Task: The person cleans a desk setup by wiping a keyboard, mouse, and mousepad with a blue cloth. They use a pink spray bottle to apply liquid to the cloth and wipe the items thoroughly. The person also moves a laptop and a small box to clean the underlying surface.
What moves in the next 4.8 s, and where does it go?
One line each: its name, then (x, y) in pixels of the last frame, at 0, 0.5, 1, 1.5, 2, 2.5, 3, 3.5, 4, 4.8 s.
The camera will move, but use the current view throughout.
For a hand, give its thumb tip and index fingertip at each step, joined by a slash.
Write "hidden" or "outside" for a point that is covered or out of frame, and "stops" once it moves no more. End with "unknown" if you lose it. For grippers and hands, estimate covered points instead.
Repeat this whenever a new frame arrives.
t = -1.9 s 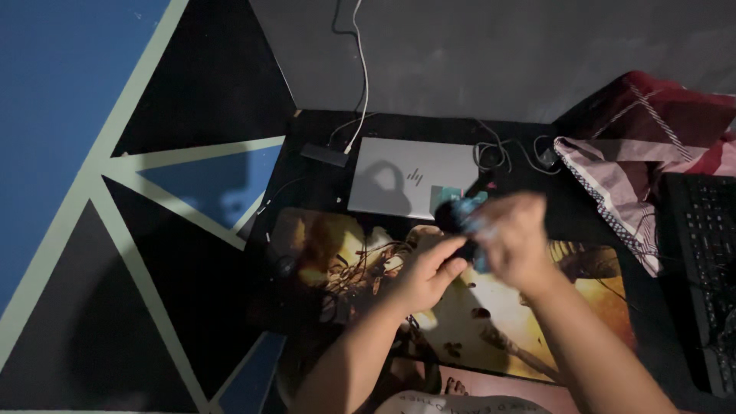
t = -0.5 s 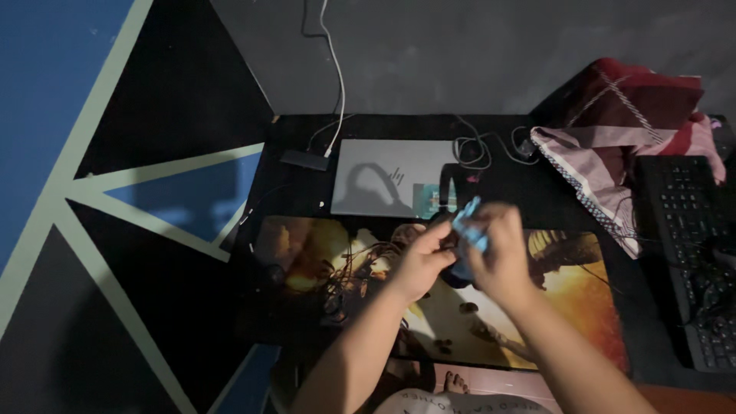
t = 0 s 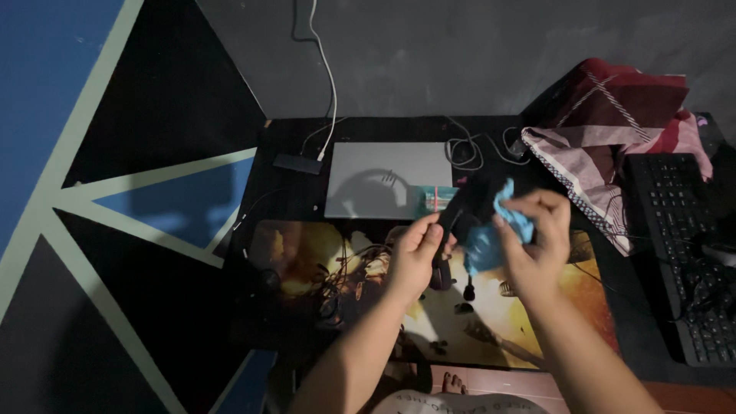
black headset with microphone: (462, 209) (469, 221) (467, 218) (486, 210) (568, 175) (583, 209) (550, 205) (604, 306) (593, 225) (719, 130)
blue cloth: (497, 233) (484, 233) (492, 244) (518, 253) (579, 221) (601, 240) (575, 272) (573, 310) (652, 286) outside
left hand: (440, 225)/(452, 217) (442, 244)/(450, 233) (425, 228)/(437, 221) (444, 208)/(455, 200) (392, 297)/(385, 284) (363, 277)/(357, 255) (388, 206)/(379, 185) (567, 192)/(572, 180) (530, 209)/(533, 199) (506, 239)/(509, 243)
right hand: (494, 225)/(502, 209) (504, 189)/(497, 189) (517, 193)/(503, 203) (516, 194)/(510, 192) (607, 165)/(598, 175) (622, 177)/(610, 196) (581, 206)/(567, 219) (556, 242)/(542, 258) (646, 219)/(647, 234) outside

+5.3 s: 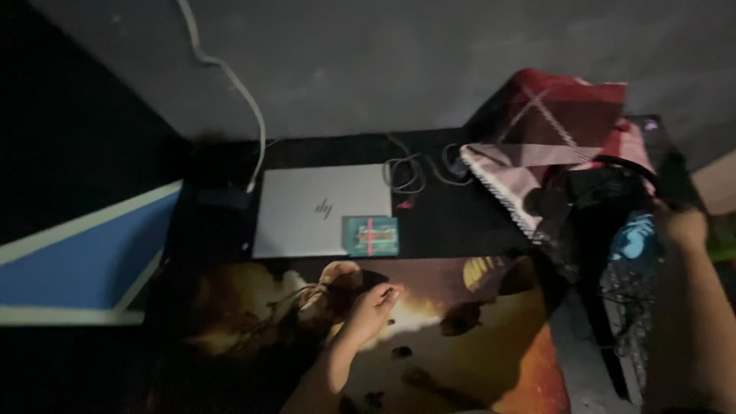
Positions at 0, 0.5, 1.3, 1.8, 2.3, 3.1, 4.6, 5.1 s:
black headset with microphone: (598, 190) hidden hidden hidden hidden hidden (576, 188) (576, 188)
blue cloth: (634, 237) (549, 259) (406, 298) (241, 360) (214, 325) (188, 275) (370, 316) (370, 315)
left hand: (397, 293)/(399, 290) (364, 304)/(365, 295) (211, 356)/(172, 346) (189, 343)/(183, 330) (178, 359)/(175, 348) (193, 364)/(181, 352) (176, 375)/(176, 358) (248, 351)/(239, 330)

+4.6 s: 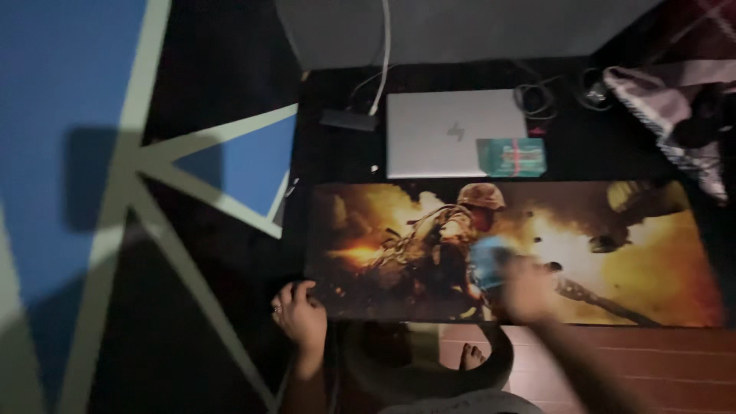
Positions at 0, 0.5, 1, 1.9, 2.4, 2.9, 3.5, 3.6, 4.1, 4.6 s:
blue cloth: (491, 262) (492, 261) (686, 253) (655, 211) (676, 217) (500, 317) (688, 284) (611, 264) (409, 312) (682, 335)
left hand: (310, 301)/(311, 284) (388, 281)/(378, 260) (389, 283)/(380, 256) (389, 286)/(379, 258) (389, 288)/(379, 261) (386, 286)/(375, 259) (383, 285)/(364, 261) (384, 285)/(363, 262) (361, 285)/(335, 260) (333, 262)/(321, 258)
right hand: (523, 274)/(524, 255) (490, 285)/(485, 261) (682, 253)/(672, 263) (625, 227)/(631, 214) (649, 241)/(662, 215) (531, 328)/(529, 314) (678, 280)/(696, 285) (615, 270)/(627, 274) (434, 311)/(416, 299) (705, 321)/(696, 312)

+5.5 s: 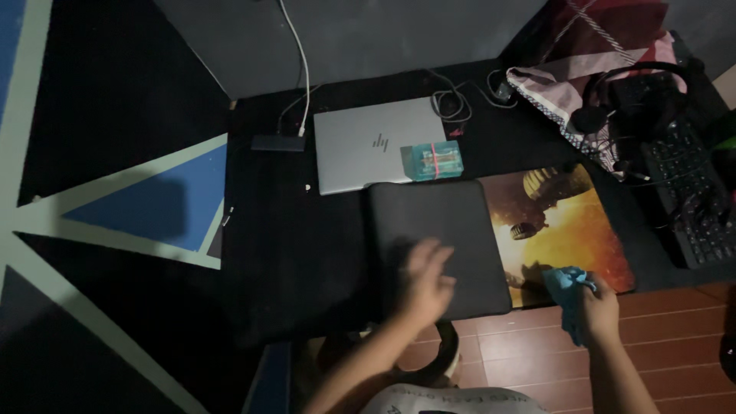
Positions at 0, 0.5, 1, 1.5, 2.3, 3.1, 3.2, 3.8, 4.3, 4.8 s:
blue cloth: (568, 297) (475, 324) (603, 331) (608, 334) outside (683, 172) (677, 173) (462, 193) (451, 184) (449, 180)
large soldier-print mousepad: (489, 244) (500, 245) (555, 245) (557, 246) (708, 52) (650, 77) (645, 79) (650, 86) (654, 93) (654, 93)
small teal box with red band: (436, 160) (436, 160) (436, 160) (436, 160) (436, 160) (436, 160) (436, 160) (436, 160) (422, 153) (421, 147)
left hand: (444, 278)/(439, 249) (445, 274)/(422, 253) (527, 272)/(496, 233) (523, 268)/(491, 239) (628, 115)/(601, 82) (440, 255)/(442, 245) (428, 260)/(430, 249) (324, 232)/(323, 225) (320, 167)/(304, 172) (311, 165)/(312, 171)
right hand: (583, 287)/(575, 278) (461, 344)/(478, 282) (607, 302)/(608, 296) (605, 295)/(603, 308) outside unknown

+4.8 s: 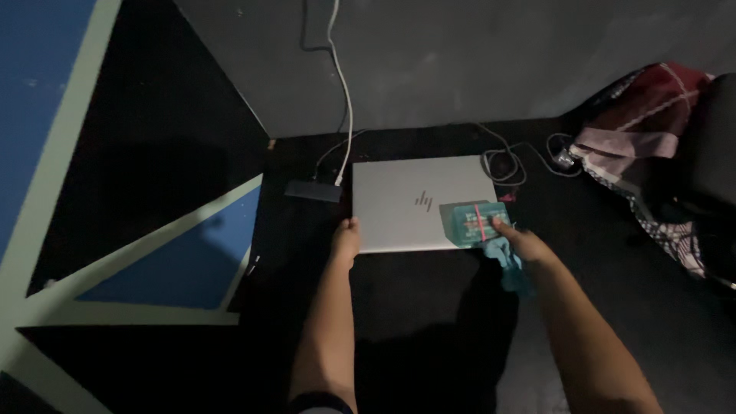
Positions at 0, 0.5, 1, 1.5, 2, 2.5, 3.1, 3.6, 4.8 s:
blue cloth: (507, 262) (540, 327) outside outside outside outside outside (529, 364) (462, 317)
silver HP laptop: (423, 202) (441, 244) (566, 345) (643, 374) (664, 361) (675, 353) (676, 346) stops
small teal box with red band: (480, 223) (508, 276) outside outside outside outside outside stops
gray USB hub: (314, 191) (314, 191) (314, 191) (314, 191) (314, 191) (314, 191) (314, 191) (314, 191) (319, 218)
left hand: (353, 220)/(352, 224) (361, 270)/(351, 268) (471, 310)/(465, 302) (576, 292)/(569, 291) (614, 271)/(604, 271) (625, 264)/(618, 260) (596, 266)/(586, 250) (403, 247)/(398, 234) (323, 228)/(317, 203)
right hand: (495, 220)/(497, 236) (532, 279)/(528, 284) outside outside outside outside outside (512, 347)/(521, 348) (466, 340)/(472, 322)

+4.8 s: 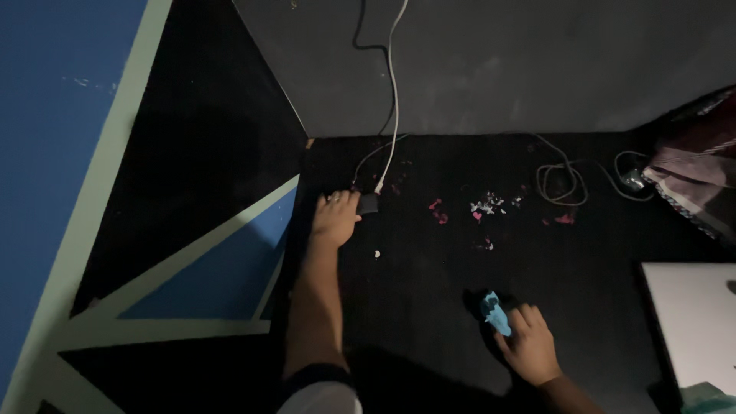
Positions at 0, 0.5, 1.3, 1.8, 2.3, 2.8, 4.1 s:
blue cloth: (496, 313) (497, 307) (669, 405) outside outside outside (565, 284)
gray USB hub: (357, 204) (392, 223) (675, 329) outside (732, 330) outside hidden
left hand: (361, 215)/(356, 189) (405, 213)/(386, 196) (708, 344)/(666, 293) outside (711, 349)/(696, 314) (721, 362)/(712, 328) (395, 254)/(393, 242)
right hand: (499, 336)/(506, 318) (502, 324)/(507, 306) (671, 365)/(648, 348) outside outside outside (556, 314)/(554, 278)

